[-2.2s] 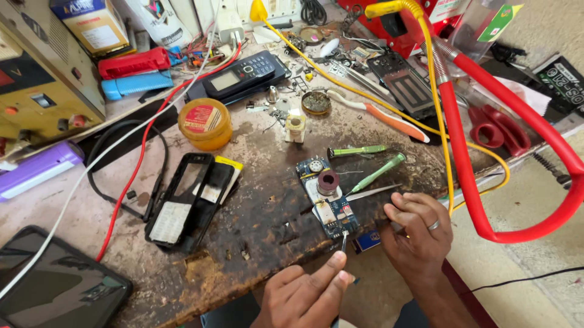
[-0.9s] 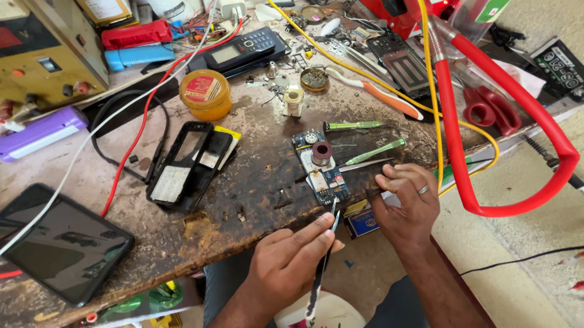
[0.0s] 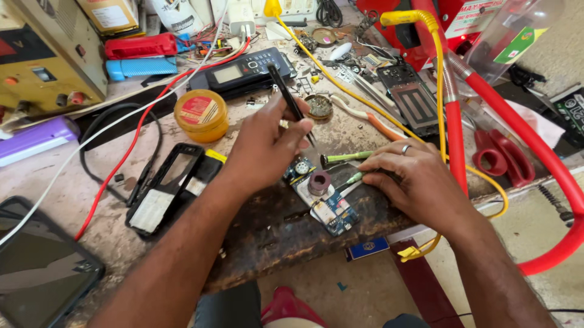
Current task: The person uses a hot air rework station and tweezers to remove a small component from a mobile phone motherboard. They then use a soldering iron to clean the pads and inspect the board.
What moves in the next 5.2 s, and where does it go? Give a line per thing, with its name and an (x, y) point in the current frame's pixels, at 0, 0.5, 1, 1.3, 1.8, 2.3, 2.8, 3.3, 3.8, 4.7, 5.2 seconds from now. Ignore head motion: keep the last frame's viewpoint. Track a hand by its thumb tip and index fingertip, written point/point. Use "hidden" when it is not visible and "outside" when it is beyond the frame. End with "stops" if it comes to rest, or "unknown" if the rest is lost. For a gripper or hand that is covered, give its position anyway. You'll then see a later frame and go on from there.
blue phone motherboard: (323, 199) (323, 199) (323, 199) (323, 199) (323, 199) (317, 171) (325, 141) (313, 137) (306, 133) (319, 133) (319, 137)
black tweezers: (291, 102) (285, 89) (331, 110) (364, 129) (348, 147) (326, 143) (326, 143) (326, 143) (326, 143) hidden hidden
maroon solder wire spool: (318, 183) (318, 183) (318, 183) (318, 183) (318, 183) (331, 164) hidden hidden hidden hidden hidden
green screwdriver with black cap: (349, 157) (348, 145) (331, 129) (314, 112) stops
light green screwdriver: (357, 177) (362, 150) (362, 135) (362, 121) stops
silver tweezers: (349, 189) (319, 183) stops
left hand: (310, 125)/(305, 113) (306, 112)/(295, 91) (325, 135)/(318, 90) (323, 137)/(312, 109) (300, 130)/(288, 136) (305, 160)/(291, 181) (325, 143)/(332, 154) (313, 133)/(307, 138) (316, 144)/(300, 130) (322, 163)/(320, 99) (324, 168)/(328, 104)
right hand: (366, 180)/(365, 169) (378, 151)/(375, 142) (341, 132)/(339, 113) (357, 137)/(370, 128) (356, 160)/(366, 150) (322, 182)/(335, 149) (335, 143)/(332, 132) (325, 140)/(316, 137) (340, 115)/(326, 121) (368, 175)/(375, 161) (367, 169)/(375, 157)

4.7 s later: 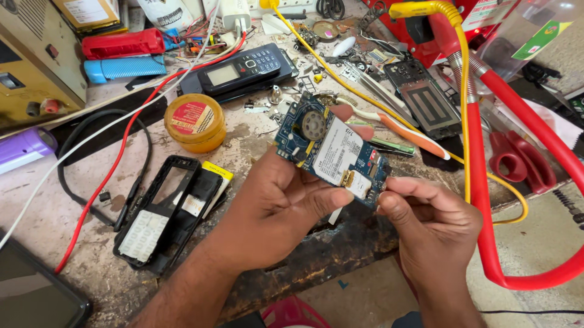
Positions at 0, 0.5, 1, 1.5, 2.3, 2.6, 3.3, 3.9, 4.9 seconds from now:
blue phone motherboard: (332, 150) (333, 155) (332, 162) (331, 154) (343, 169) (329, 152) (330, 161) (331, 178) (320, 198)
left hand: (344, 196)/(339, 116) (346, 201)/(349, 123) (349, 201)/(354, 141) (347, 194)/(352, 136) (361, 208)/(363, 139) (347, 190)/(350, 126) (344, 191)/(339, 124) (320, 165)/(321, 147) (301, 171)/(302, 139)
right hand: (387, 198)/(395, 181) (386, 190)/(395, 176) (390, 191)/(400, 176) (389, 188)/(398, 174) (394, 188)/(402, 179) (400, 184)/(405, 176) (393, 186)/(393, 158) (347, 149)/(356, 119) (356, 157)/(352, 135)

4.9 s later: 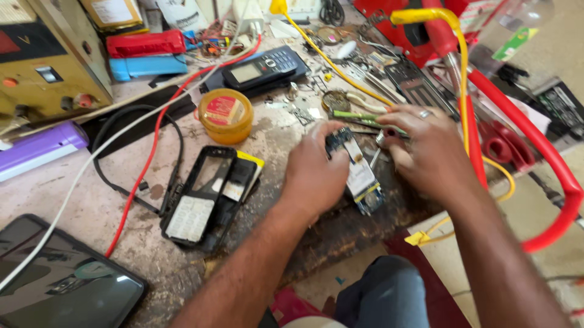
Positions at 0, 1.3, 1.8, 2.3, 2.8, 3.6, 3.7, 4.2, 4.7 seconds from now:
blue phone motherboard: (358, 173) (362, 166) (362, 166) (362, 166) (350, 156) (359, 161) stops
black tweezers: hidden (396, 125) (380, 100) (318, 90) (294, 99) (289, 104) stops
yellow soldering iron: (412, 15) (412, 15) (412, 15) (412, 15) (412, 15) (412, 15) (412, 15) (444, 10) (464, 76)
left hand: (338, 151)/(336, 125) (332, 109)/(339, 94) (358, 114)/(359, 94) (332, 101)/(329, 98) (310, 115)/(306, 99) (307, 118)/(300, 105) (308, 115)/(303, 103) (307, 117)/(302, 106) (303, 116)/(299, 110)
right hand: (384, 139)/(381, 120) (424, 136)/(426, 123) (404, 101)/(416, 83) (357, 187)/(377, 152) (358, 173)/(357, 136) (386, 77)/(397, 54) (389, 48)/(408, 34) (430, 27)/(437, 18) (485, 81)/(464, 92)

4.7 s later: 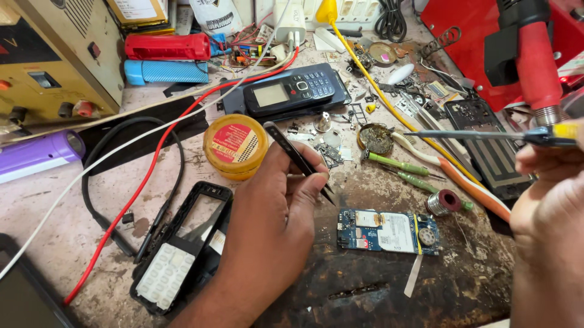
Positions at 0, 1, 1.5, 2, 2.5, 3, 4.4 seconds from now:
black tweezers: (298, 161) (314, 170) (316, 178) (316, 181) (319, 182) (325, 184) (326, 186)
yellow soldering iron: (552, 135) (504, 127) (488, 229) (464, 235) (483, 231) (493, 231) (499, 230)
left hand: (317, 178)/(314, 169) (325, 195)/(324, 183) (326, 197)/(323, 188) (324, 201)/(322, 190) (329, 203)/(327, 192) (338, 205)/(333, 196) (337, 206)/(332, 199)
right hand: outside/(547, 155) (499, 117)/(501, 120) (506, 222)/(501, 226) (494, 221)/(489, 223) (517, 231)/(503, 238) (525, 233)/(501, 238) (533, 240)/(506, 240)

